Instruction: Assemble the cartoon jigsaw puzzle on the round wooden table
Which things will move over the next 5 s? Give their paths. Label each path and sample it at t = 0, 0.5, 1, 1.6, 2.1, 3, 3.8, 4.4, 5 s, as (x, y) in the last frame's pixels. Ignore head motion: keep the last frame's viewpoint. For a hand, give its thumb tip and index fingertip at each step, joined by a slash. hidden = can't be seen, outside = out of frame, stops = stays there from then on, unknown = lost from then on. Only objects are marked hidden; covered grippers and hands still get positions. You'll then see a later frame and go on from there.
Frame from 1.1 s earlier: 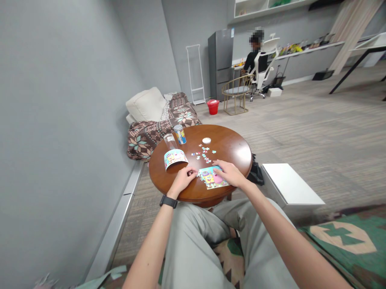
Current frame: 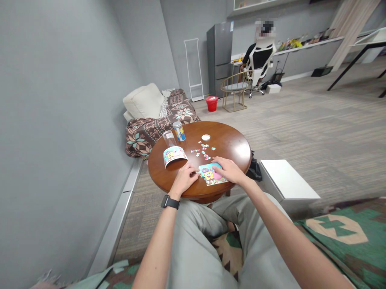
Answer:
small jigsaw piece: (197, 154) (197, 154) (197, 154) (197, 154) (197, 154) (197, 154) (198, 154) (193, 161) (197, 167)
left hand: (199, 174)/(200, 172) (198, 174)/(198, 173) (198, 172)/(198, 172) (193, 170)/(195, 171) (197, 173)/(198, 173) (196, 156)/(197, 156) (199, 157)/(198, 157) (192, 162)/(194, 164) (199, 165)/(198, 167)

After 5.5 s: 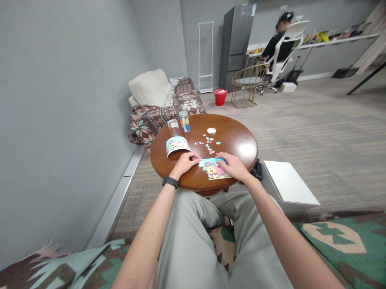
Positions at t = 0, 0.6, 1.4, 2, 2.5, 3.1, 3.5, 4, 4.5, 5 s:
left hand: (203, 159)/(201, 161) (197, 158)/(197, 159) (192, 157)/(191, 153) stops
right hand: (218, 161)/(214, 158) (218, 161)/(214, 159) (218, 161)/(214, 159) (218, 162)/(214, 160) (218, 162)/(214, 160) (218, 162)/(214, 160) (217, 162)/(213, 160) (217, 163)/(214, 161) (217, 163)/(214, 161) (219, 145)/(218, 142)

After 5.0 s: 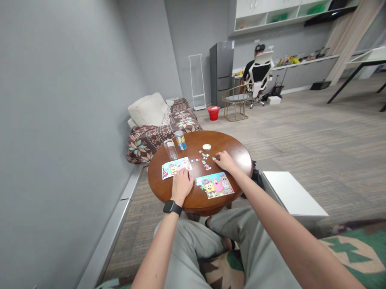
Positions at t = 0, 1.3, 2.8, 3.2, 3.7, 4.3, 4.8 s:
small jigsaw piece: (214, 158) (211, 160) (192, 175) (194, 179) stops
left hand: (189, 176)/(189, 173) (189, 175)/(190, 172) (193, 176)/(195, 174) (195, 180)/(196, 179) (196, 181)/(196, 179) (195, 178)/(195, 180) (198, 180)/(197, 178)
right hand: (216, 160)/(215, 158) (212, 162)/(211, 160) (202, 165)/(200, 167) (204, 162)/(203, 165) (203, 164)/(203, 165) (203, 164)/(203, 165) (208, 162)/(206, 159)

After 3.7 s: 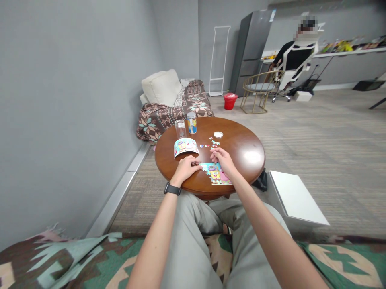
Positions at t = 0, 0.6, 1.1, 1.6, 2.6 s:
left hand: (201, 166)/(202, 164) (200, 164)/(200, 165) (204, 165)/(202, 164) (205, 168)/(204, 163) (208, 171)/(208, 163)
right hand: (212, 150)/(211, 152) (212, 151)/(211, 152) (218, 150)/(215, 146) (229, 171)/(227, 161) (223, 173)/(223, 160)

